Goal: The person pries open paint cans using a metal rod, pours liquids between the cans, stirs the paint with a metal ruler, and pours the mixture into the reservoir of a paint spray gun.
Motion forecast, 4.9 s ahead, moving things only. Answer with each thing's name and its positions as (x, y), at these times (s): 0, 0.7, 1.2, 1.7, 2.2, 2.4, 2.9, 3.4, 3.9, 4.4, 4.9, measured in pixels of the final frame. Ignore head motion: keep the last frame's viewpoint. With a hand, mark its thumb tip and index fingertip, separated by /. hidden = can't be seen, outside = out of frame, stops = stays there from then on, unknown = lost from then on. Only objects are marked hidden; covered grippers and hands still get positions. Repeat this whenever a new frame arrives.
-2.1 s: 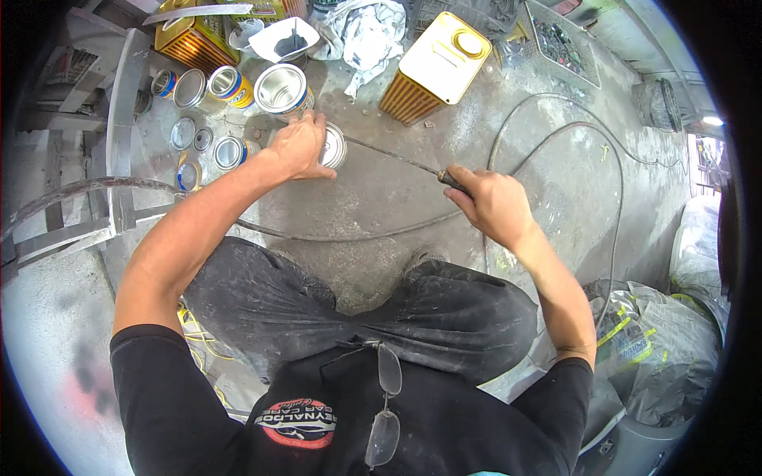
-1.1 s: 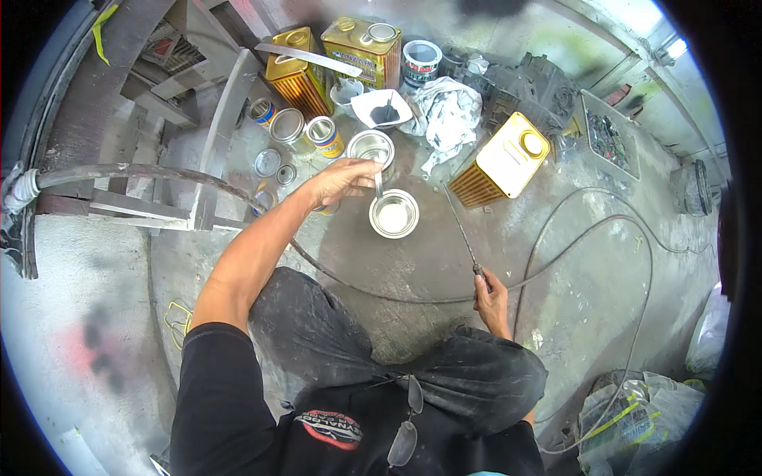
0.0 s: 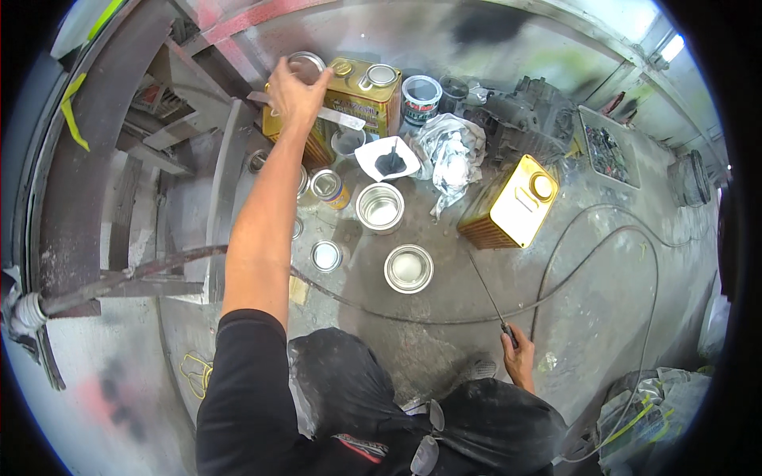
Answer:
round metal can lid: (305, 69) (333, 80) stops
quart metal can with blue and yellow label: (408, 269) (408, 269) (411, 264) (406, 264) (407, 264) (409, 265) (381, 304) (367, 302) (374, 278) (377, 253) (336, 241)
open silver quart can: (380, 207) (380, 207) (380, 207) (380, 207) (380, 207) (378, 208) (407, 244) (411, 257) (420, 259) stops
left hand: (331, 73)/(278, 63) (394, 254)/(364, 193) (422, 294)/(384, 232) (406, 303)/(378, 248) (421, 289)/(387, 236) (420, 289)/(392, 244) (396, 328)/(370, 277) (383, 324)/(349, 276) (388, 302)/(352, 250) (388, 275)/(361, 225) (341, 251)/(319, 216)
right hand: (503, 335)/(508, 326) (499, 327)/(507, 312) (530, 365)/(499, 359) (606, 393)/(569, 354) (434, 232)/(431, 220) (399, 223)/(390, 207) (438, 256)/(426, 247) (447, 264)/(432, 256) (484, 302)/(477, 277) (477, 324)/(478, 314) (441, 303)/(449, 297)

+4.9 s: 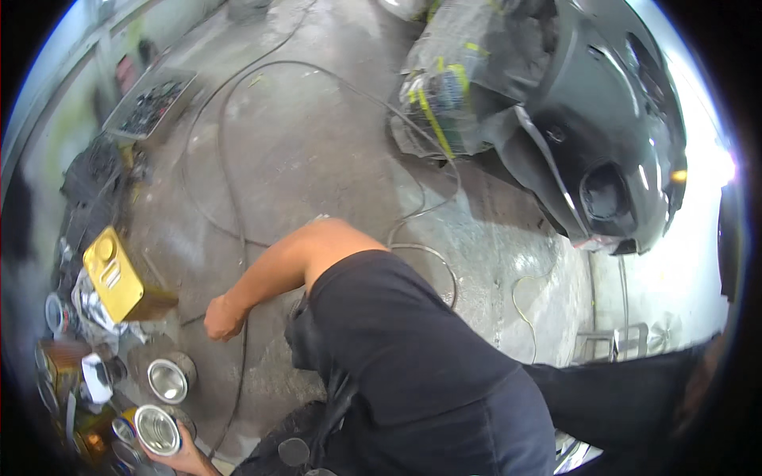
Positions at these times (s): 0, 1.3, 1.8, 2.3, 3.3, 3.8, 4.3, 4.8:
quart metal can with blue and yellow label: (157, 430) (155, 406) (151, 409) (155, 403) (153, 403) (157, 400) (155, 399) (139, 404)
left hand: (170, 424)/(140, 435) (180, 408)/(132, 402) (179, 408)/(129, 409) (180, 407)/(130, 401) (177, 407)/(129, 399) (179, 407)/(131, 394) (179, 404)/(130, 394) (164, 398)/(123, 408)
right hand: (229, 339)/(227, 328) (237, 316)/(236, 306) stops

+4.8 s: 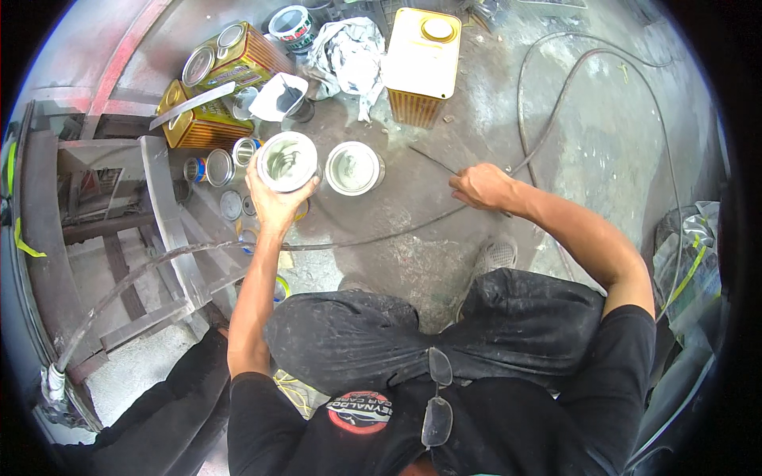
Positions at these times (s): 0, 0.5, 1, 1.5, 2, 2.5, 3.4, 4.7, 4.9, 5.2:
small open yellow and blue can: (248, 152) (248, 152) (248, 152) (248, 152) (248, 152) (248, 152) (224, 150) (306, 188) (303, 179) (297, 174)
left hand: (316, 181)/(263, 149) (312, 166)/(262, 146) (291, 176)/(236, 163) (252, 342)/(290, 317) (295, 206)/(270, 185) (299, 207)/(258, 188) (225, 147)/(191, 160) (334, 201)/(318, 158) (332, 196)/(322, 151) (323, 194)/(324, 148)
right hand: (456, 195)/(462, 186) (460, 197)/(466, 188) (456, 193)/(463, 184) (440, 186)/(447, 176) (491, 199)/(503, 188) (493, 202)/(501, 191) (496, 212)/(506, 202) (488, 214)/(498, 204) stops

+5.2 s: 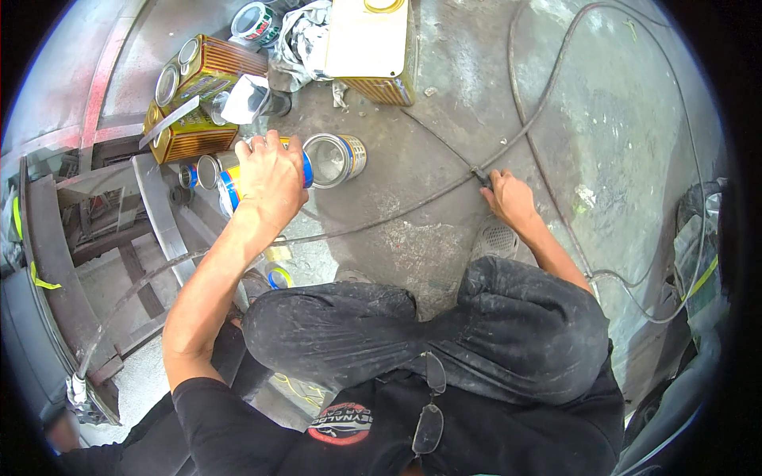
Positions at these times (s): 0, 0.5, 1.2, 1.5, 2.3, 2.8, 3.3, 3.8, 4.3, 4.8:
long metal rod with dark handle: (449, 148) (449, 146) (452, 148) (462, 145) (390, 193) (327, 84) (347, 150) (331, 199) (305, 210) (288, 222)
small open yellow and blue can: (265, 176) (247, 179) (281, 175) (205, 168) (221, 150) stops
small lidded yellow and blue can: (269, 206) (269, 206) (269, 206) (269, 206) (269, 206) (265, 206) (303, 201) (296, 208) stops
left hand: (295, 192)/(290, 146) (277, 171)/(289, 132) (311, 181)/(302, 133) (219, 167)/(181, 160) (245, 161)/(218, 164) (278, 203)/(260, 193) (319, 213)/(296, 188) (313, 217)/(287, 194) stops
right hand: (485, 191)/(496, 181) (485, 190)/(495, 180) (485, 192)/(497, 179) (501, 193)/(508, 183) (475, 203)/(477, 180) (401, 104)/(394, 78) (426, 152)/(408, 131) (406, 186)/(370, 173) (376, 192)/(336, 182) (360, 209)/(314, 194)

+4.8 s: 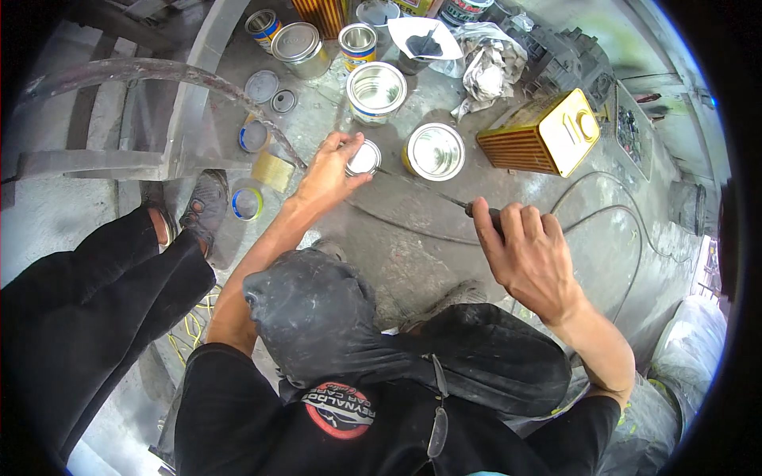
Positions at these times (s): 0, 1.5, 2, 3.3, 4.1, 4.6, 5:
long metal rod with dark handle: (438, 194) (467, 201) (444, 211) (436, 217) (436, 214) (437, 203) (437, 195)
left hand: (367, 178)/(363, 136) (365, 182)/(346, 137) (362, 182)/(365, 140) (360, 184)/(360, 140) (355, 186)/(365, 141) (375, 182)/(358, 136) (361, 176)/(366, 133)
right hand: (505, 240)/(486, 198) (504, 249)/(508, 218) (488, 250)/(499, 233) (470, 254)/(474, 240) (469, 253)/(473, 229) (471, 239)/(483, 228) (463, 227)/(474, 202)

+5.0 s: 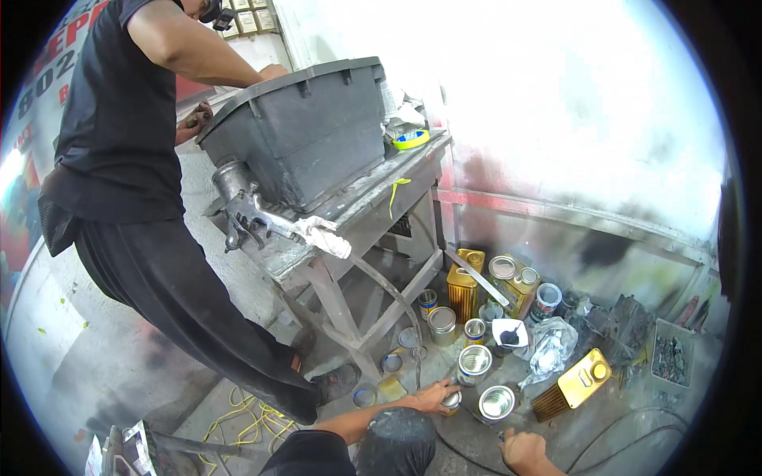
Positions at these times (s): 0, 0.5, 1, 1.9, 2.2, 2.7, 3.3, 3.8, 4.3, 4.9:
long metal rod with dark handle: (488, 427) (491, 424) (491, 421) (490, 425) (491, 429) (491, 422) (488, 423) (486, 428) (481, 433) (475, 440)
small lidded yellow and blue can: (450, 399) (451, 398) (453, 398) (453, 398) (455, 397) (454, 397) (452, 396) (452, 394) (445, 384) (449, 400)
right hand: (498, 449)/(511, 435) (500, 446)/(509, 442) (500, 445)/(512, 432) (503, 445)/(513, 436) (501, 451)/(506, 455) (501, 444)/(513, 434) (500, 446)/(512, 441) (499, 445)/(502, 453) (497, 445)/(507, 432) (489, 460)/(490, 464)

